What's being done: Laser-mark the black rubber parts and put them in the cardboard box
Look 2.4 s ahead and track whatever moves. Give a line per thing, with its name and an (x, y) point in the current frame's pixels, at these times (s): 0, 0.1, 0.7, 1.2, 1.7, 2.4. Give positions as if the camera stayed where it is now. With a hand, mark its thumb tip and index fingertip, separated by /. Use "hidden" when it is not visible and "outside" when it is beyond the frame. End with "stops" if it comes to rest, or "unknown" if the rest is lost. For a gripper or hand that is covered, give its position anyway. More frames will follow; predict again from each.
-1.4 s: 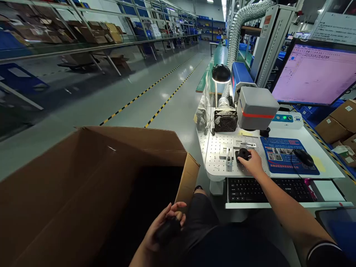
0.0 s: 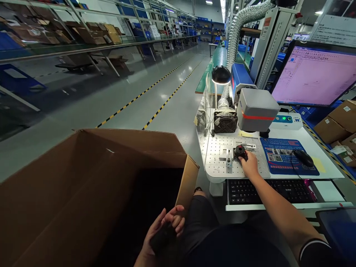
right hand: (241, 157)/(243, 152) (241, 157)/(243, 152) (242, 158)/(243, 151) (269, 191)/(265, 183) (265, 204)/(258, 196) (264, 201)/(260, 194)

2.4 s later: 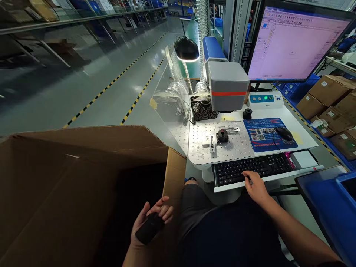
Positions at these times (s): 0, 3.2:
black rubber part: (150, 228) (230, 200)
left hand: (152, 203)/(167, 198) (228, 193)/(230, 190)
right hand: (247, 179)/(243, 173) (299, 189)/(296, 175)

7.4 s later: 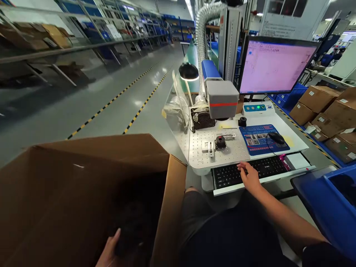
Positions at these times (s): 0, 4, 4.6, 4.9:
black rubber part: hidden (238, 192) (211, 213) (217, 158)
black rubber part: hidden (227, 211) (197, 241) (168, 221)
right hand: (242, 170)/(239, 163) (311, 182)/(309, 169) (223, 222)/(205, 207) (217, 162)/(222, 153)

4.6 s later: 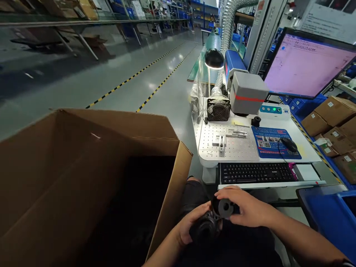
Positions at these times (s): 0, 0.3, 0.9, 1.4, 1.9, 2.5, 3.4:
black rubber part: (223, 207) (231, 153) (230, 137) (229, 139) (230, 139) stops
black rubber part: (204, 230) (174, 204) (163, 202) (164, 201) (165, 201) (165, 201) (169, 198)
left hand: (209, 204)/(220, 213) (174, 189)/(185, 185) (164, 188)/(172, 185) (165, 188)/(172, 185) (165, 187)/(173, 184) (165, 188)/(172, 184) (169, 188)/(177, 182)
right hand: (231, 217)/(216, 199) (229, 156)/(234, 149) (226, 137)/(233, 136) (230, 143)/(235, 137) (232, 143)/(233, 137) (231, 144)/(234, 137) (249, 179)/(247, 169)

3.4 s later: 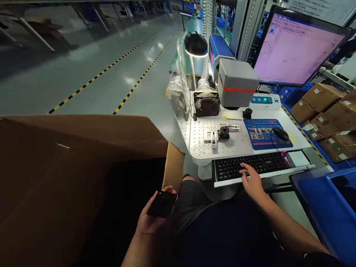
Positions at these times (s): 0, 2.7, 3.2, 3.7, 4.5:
black rubber part: (224, 133) (345, 209) (347, 206) hidden hidden
black rubber part: (162, 205) hidden hidden (224, 197) (212, 203)
right hand: (245, 174)/(242, 165) (349, 218)/(347, 209) (348, 210)/(348, 202) (308, 196)/(306, 180) (210, 214)/(211, 196)

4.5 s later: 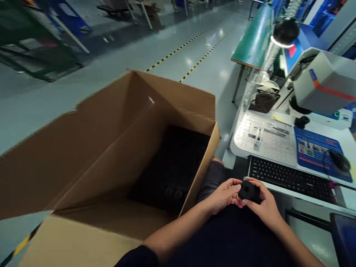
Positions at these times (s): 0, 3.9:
black rubber part: (248, 191) (268, 134)
right hand: (244, 200)/(247, 184) (267, 138)/(272, 132)

